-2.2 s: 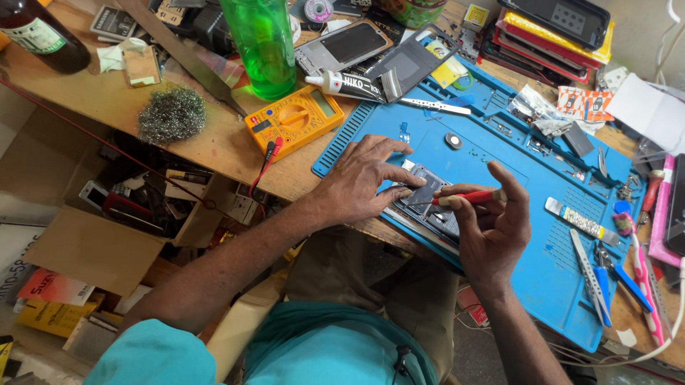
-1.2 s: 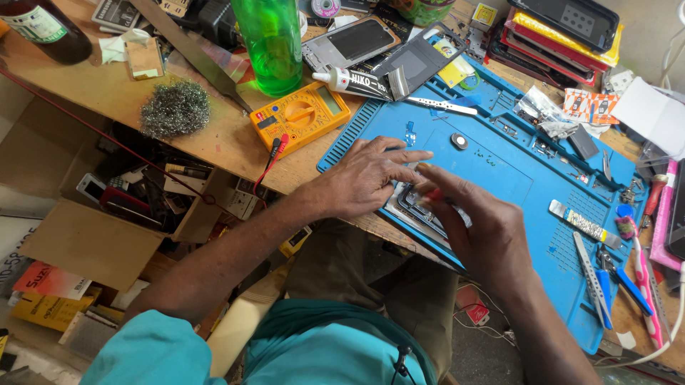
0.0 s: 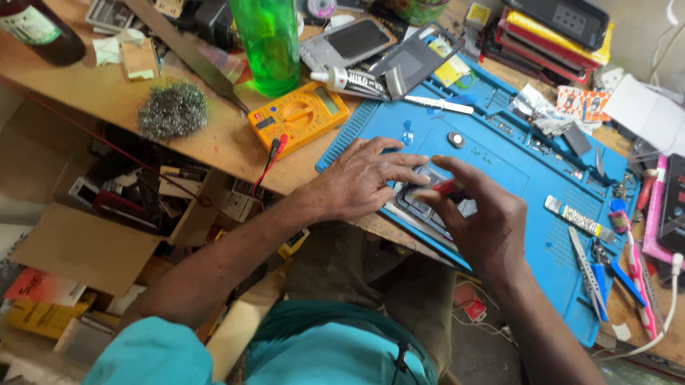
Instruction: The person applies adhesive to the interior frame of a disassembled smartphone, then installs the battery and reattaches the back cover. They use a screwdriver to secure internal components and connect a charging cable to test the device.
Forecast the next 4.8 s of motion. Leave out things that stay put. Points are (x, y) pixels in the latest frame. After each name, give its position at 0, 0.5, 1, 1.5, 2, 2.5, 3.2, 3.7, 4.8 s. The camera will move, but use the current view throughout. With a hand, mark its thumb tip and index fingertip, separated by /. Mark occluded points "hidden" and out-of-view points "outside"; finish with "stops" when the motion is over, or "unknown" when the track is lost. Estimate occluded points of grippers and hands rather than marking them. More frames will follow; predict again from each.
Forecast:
red-handled precision screwdriver: (443, 188) (444, 185) (548, 189) (564, 156) (553, 158) (536, 152) (468, 171) (452, 179) (412, 191)
left hand: (387, 192)/(426, 180) (386, 192)/(424, 180) (377, 214)/(407, 192) (389, 232)/(417, 199) (386, 231)/(400, 207) (389, 232)/(399, 207) (371, 210)/(386, 190) (371, 208)/(382, 189) (393, 220)/(416, 170)
right hand: (427, 199)/(436, 160) (435, 195)/(451, 154) (544, 182)/(594, 161) (564, 156)/(609, 130) (546, 155)/(591, 126) (530, 154)/(569, 123) (466, 170)/(496, 134) (454, 179)/(476, 144) (404, 197)/(399, 155)

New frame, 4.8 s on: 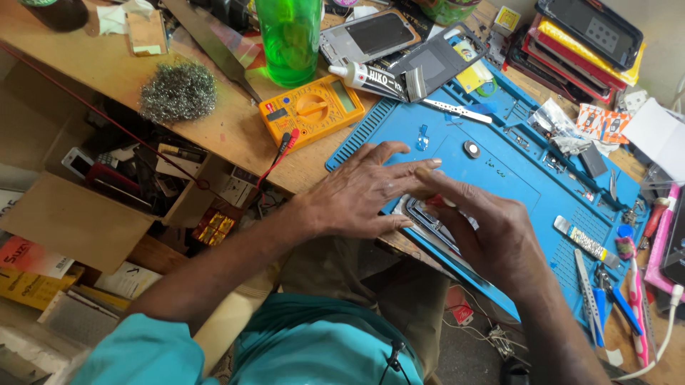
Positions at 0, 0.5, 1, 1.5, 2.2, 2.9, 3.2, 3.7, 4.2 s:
red-handled precision screwdriver: (435, 200) (446, 191) (448, 190) (447, 192) (579, 174) (567, 175) (572, 177) (522, 166) (495, 165)
left hand: (407, 225)/(436, 176) (411, 227)/(441, 180) (411, 226)/(443, 177) (413, 223)/(443, 176) (409, 232)/(442, 184) (412, 234)/(441, 181) (410, 230)/(436, 178) (417, 224)/(437, 178) (422, 221)/(436, 179)
right hand: (424, 204)/(425, 161) (437, 205)/(439, 167) (433, 199)/(442, 156) (435, 201)/(444, 157) (584, 168)/(641, 144) (566, 172)/(621, 146) (570, 172)/(624, 151) (521, 163)/(573, 132) (493, 164)/(538, 130)

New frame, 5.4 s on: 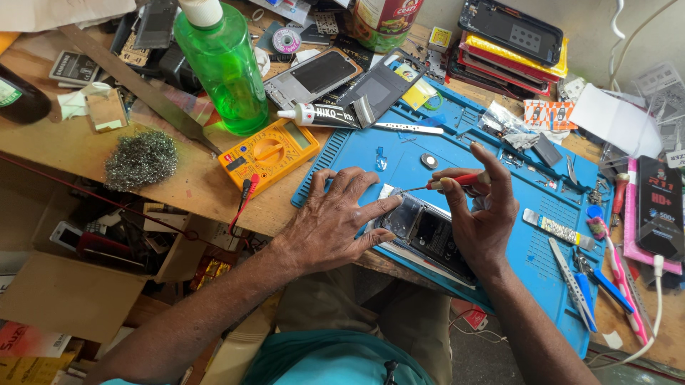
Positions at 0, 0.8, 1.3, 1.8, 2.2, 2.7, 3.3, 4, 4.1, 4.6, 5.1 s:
red-handled precision screwdriver: (445, 183) (515, 195) (500, 210) (456, 241) (453, 240) (437, 233) (451, 231) (445, 236) (443, 235) (445, 231) (471, 226)
left hand: (389, 240)/(397, 199) (418, 212)/(425, 192) (434, 192)/(443, 187) (381, 237)/(406, 191) (386, 242)/(406, 191) (403, 243)/(429, 199) (436, 241)/(455, 198) (433, 250)/(460, 214) (432, 249)/(458, 211) (422, 242)/(440, 209) (413, 246)/(417, 237)
right hand: (444, 182)/(475, 147) (518, 188)/(562, 167) (497, 206)/(541, 183) (445, 242)/(477, 211) (440, 240)/(468, 208) (434, 243)/(427, 197) (429, 241)/(437, 205) (430, 244)/(440, 199) (428, 247)/(443, 197) (432, 245)/(448, 197) (459, 231)/(506, 183)

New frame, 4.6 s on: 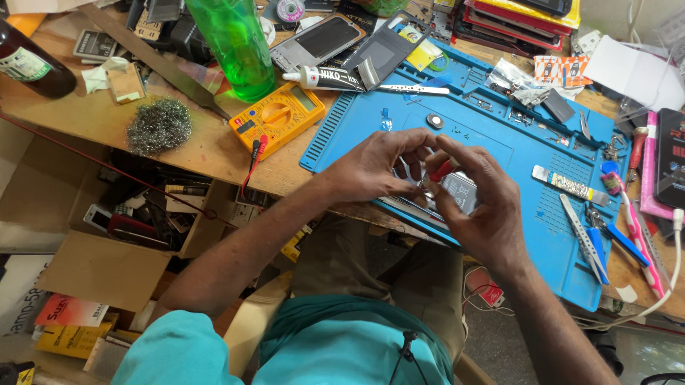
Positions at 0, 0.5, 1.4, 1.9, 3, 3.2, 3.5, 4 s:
red-handled precision screwdriver: (440, 172) (467, 168) (438, 163) (422, 160) (418, 158) (415, 156) (412, 158) (408, 157)
left hand: (421, 191)/(438, 157) (413, 196)/(416, 187) (384, 189)/(413, 133) (379, 191)/(406, 140) (408, 184)/(427, 129) (410, 182)/(425, 134) (407, 184)/(426, 141) (404, 177)/(426, 137)
right hand: (430, 190)/(441, 135) (457, 175)/(500, 118) (427, 175)/(462, 131) (409, 175)/(433, 131) (403, 175)/(401, 118) (402, 175)/(401, 116) (403, 175)/(402, 118) (403, 174)/(406, 119)

